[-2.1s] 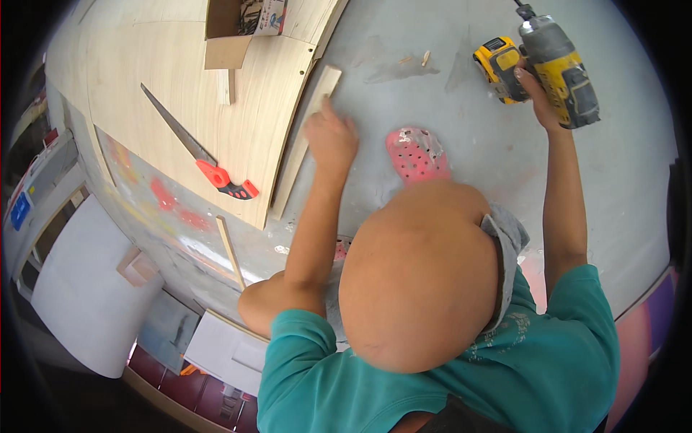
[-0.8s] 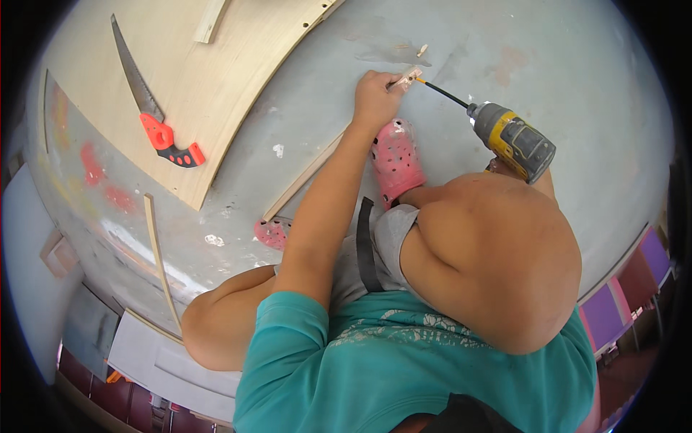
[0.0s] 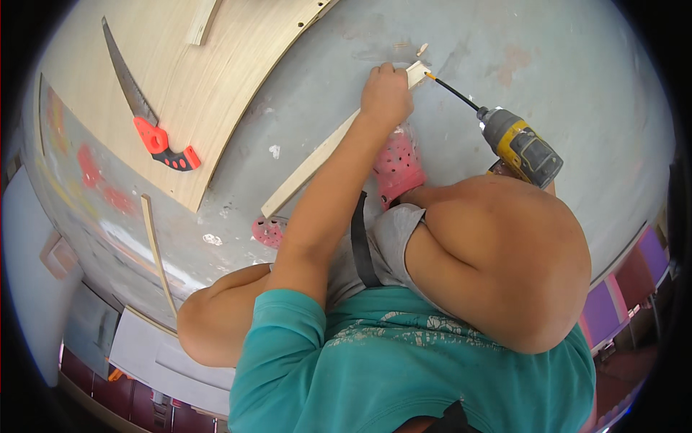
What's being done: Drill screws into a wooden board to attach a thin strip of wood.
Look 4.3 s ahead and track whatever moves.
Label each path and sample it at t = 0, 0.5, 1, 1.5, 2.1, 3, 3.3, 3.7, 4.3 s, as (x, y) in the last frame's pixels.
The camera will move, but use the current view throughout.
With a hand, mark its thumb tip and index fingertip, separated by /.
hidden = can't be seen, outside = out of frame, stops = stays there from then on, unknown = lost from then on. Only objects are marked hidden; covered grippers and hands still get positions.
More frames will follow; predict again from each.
yellow and black cordless drill: (519, 148) (517, 144) (476, 135) (444, 109) (361, 122) (334, 95) (460, 134) (558, 170) (539, 150)
thin wooden strip with a chipped end: (339, 136) (344, 153) (344, 153) (344, 153) (344, 153) (344, 153) (344, 153) (417, 90) (346, 136)
left hand: (406, 94)/(400, 81) (317, 26)/(308, 19) (289, 57)/(278, 47) (287, 62)/(273, 49) (325, 135)/(315, 133) (293, 112)/(280, 128) (301, 44)/(276, 34) (407, 118)/(396, 102) (422, 101)/(430, 84)
right hand: (510, 202)/(514, 186) (522, 216)/(527, 196) (459, 145)/(463, 122) (430, 135)/(433, 112) (325, 111)/(352, 125) (291, 85)/(325, 102) (451, 149)/(449, 132) (542, 225)/(540, 197) (534, 178)/(537, 155)

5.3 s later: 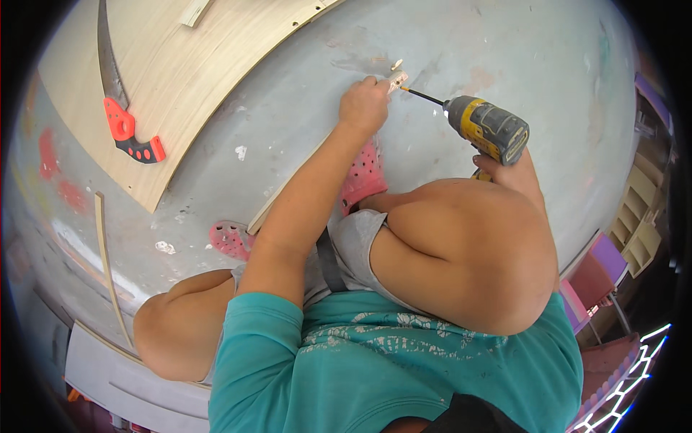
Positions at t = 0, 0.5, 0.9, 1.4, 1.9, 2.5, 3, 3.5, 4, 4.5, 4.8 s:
yellow and black cordless drill: (487, 130) (479, 113) (471, 100) (463, 107) (478, 89) (474, 106) (495, 121) (523, 105) (516, 121) stops
thin wooden strip with a chipped end: (311, 160) (307, 147) (253, 205) (276, 182) (253, 196) (251, 206) (257, 207) (257, 207) (257, 207) (257, 207) (340, 136)
black screw: hidden hidden hidden hidden hidden hidden (393, 80) (408, 67) (427, 52) (436, 63) (423, 76)
small pale wood chip: hidden hidden hidden hidden hidden hidden hidden hidden (416, 44) (384, 43) (338, 36)
left hand: (386, 99)/(385, 91) (374, 91)/(371, 85) (373, 88)/(370, 82) (373, 95)/(372, 88) (373, 92)/(371, 83) (370, 98)/(368, 92) (396, 85)/(398, 75) (412, 58)/(417, 48) (420, 48)/(424, 52) (389, 56)/(391, 59) (316, 165)/(315, 143)
right hand: (482, 158)/(482, 135) (465, 141)/(465, 118) (467, 125)/(460, 101) (464, 119)/(467, 114) (457, 104)/(468, 92) (471, 135)/(462, 114) (487, 149)/(480, 130) (508, 99)/(514, 91) (470, 153)/(471, 144) (440, 67)/(434, 76) (430, 81)/(426, 68)

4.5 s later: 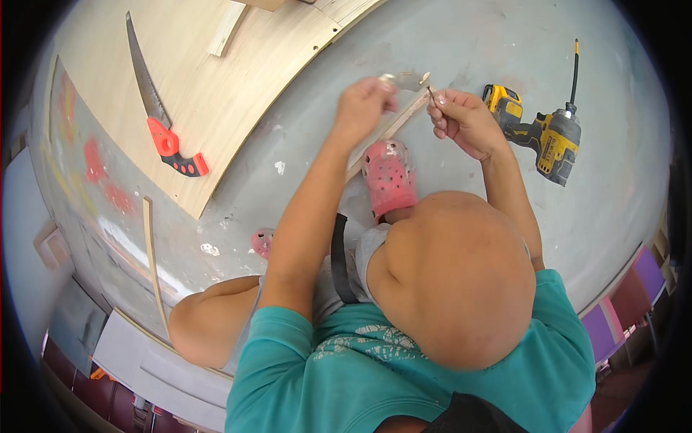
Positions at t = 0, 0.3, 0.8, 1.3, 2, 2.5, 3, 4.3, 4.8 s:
thin wooden strip with a chipped end: (373, 144) (361, 162) (326, 125) (264, 143) (252, 136) (253, 133) (248, 135) (223, 180) (244, 143)
small pale wood chip: (387, 78) (346, 73) stops
left hand: (390, 92)/(393, 94) (338, 189)/(338, 169) (301, 181)/(295, 155) (253, 177)/(246, 155) (217, 200)/(220, 183) (214, 192)/(217, 173) (213, 193)/(217, 174) (190, 228)/(182, 234) (195, 212)/(188, 213)
right hand: (435, 100)/(431, 108) (437, 109)/(434, 96) (400, 100)/(398, 95) (313, 78)/(311, 78) (302, 67)/(297, 68) (316, 58)/(303, 61) (302, 52)/(292, 55) (266, 98)/(265, 96) (311, 62)/(299, 55)

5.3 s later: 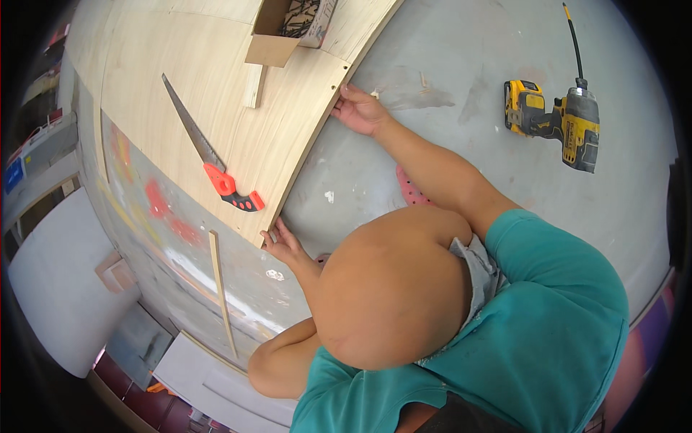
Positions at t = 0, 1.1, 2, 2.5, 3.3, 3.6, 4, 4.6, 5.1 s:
yellow and black cordless drill: (558, 122) (558, 122) (558, 122) (558, 122) (527, 150) (500, 162) (486, 158) (405, 136) (344, 126)
thin wooden strip with a chipped end: (303, 162) (305, 162) (298, 179) (303, 164) (330, 173) stops
black screw: hidden hidden hidden (332, 144) (327, 145) (324, 145) (313, 148) (300, 144) (306, 141)
left hand: (260, 233)/(257, 231) (251, 224)/(247, 236) (242, 240)/(241, 237) (242, 232)/(236, 243) (354, 156)/(357, 147) (319, 155)/(326, 146) (298, 166)/(303, 158) (282, 169)/(283, 166) (281, 170)/(281, 166)
right hand: (342, 85)/(329, 80) (311, 108)/(314, 105) (408, 133)/(402, 131) (371, 162)/(372, 149) (472, 192)/(476, 173) (437, 227)/(436, 213) (401, 236)/(400, 222) (305, 248)/(306, 220) (262, 237)/(269, 213)

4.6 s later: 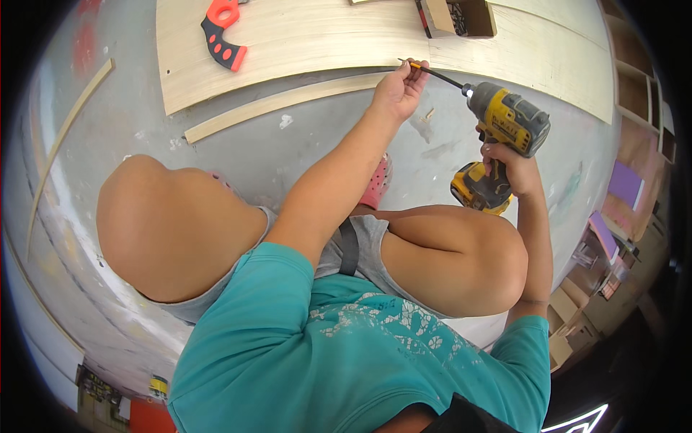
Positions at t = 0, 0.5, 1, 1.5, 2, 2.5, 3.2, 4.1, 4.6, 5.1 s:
yellow and black cordless drill: (501, 139) (506, 106) (493, 80) (500, 84) (497, 83) (497, 74) (511, 136) (500, 174) stops
thin wooden strip with a chipped end: (287, 99) (287, 99) (287, 99) (287, 99) (287, 99) (287, 99) (295, 100) (299, 91) (282, 76) (281, 68)
black screw: (403, 61) (396, 62) (390, 56) (394, 59) (393, 60) (393, 56) (405, 55) stops
left hand: (404, 61)/(413, 62) (393, 59)/(401, 57) (383, 51)/(389, 50) (383, 55)/(390, 53) (379, 53)/(384, 51) (373, 47)/(379, 46) (363, 96)/(361, 88) (382, 92)/(393, 81) (265, 92)/(261, 109) (239, 90)/(232, 81)
right hand: (489, 149)/(481, 129) (490, 109)/(478, 96) (471, 82)/(462, 75) (477, 83)/(468, 80) (468, 79)/(462, 70) (461, 67)/(451, 61) (487, 138)/(487, 121) (451, 124)/(445, 118) (454, 67)/(445, 59) (457, 67)/(448, 55)

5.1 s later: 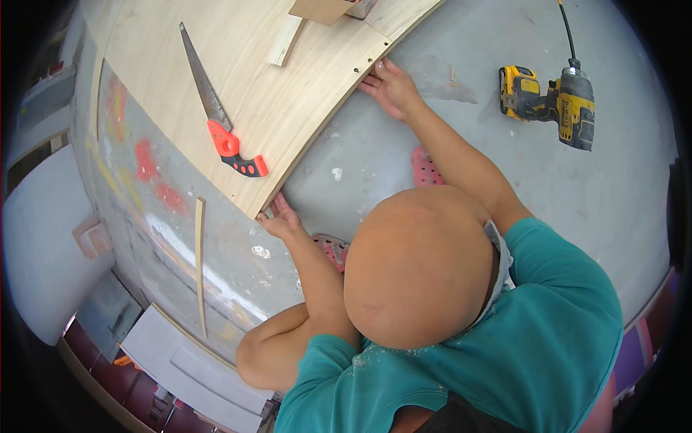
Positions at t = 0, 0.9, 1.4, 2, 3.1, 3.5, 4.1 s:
yellow and black cordless drill: (554, 105) (554, 105) (554, 105) (554, 105) (554, 105) (554, 105) (530, 102)
left hand: (259, 214)/(256, 206) (253, 217)/(247, 209) (246, 224)/(250, 215) (248, 220)/(250, 209) (250, 226)/(248, 226) (250, 212)/(246, 218) (248, 219)/(244, 231)
right hand: (376, 61)/(365, 55) (368, 69)/(357, 62) (365, 75)/(357, 64) (380, 66)/(362, 60) (355, 96)/(349, 94) (508, 191)/(524, 172) (462, 179)/(469, 160)

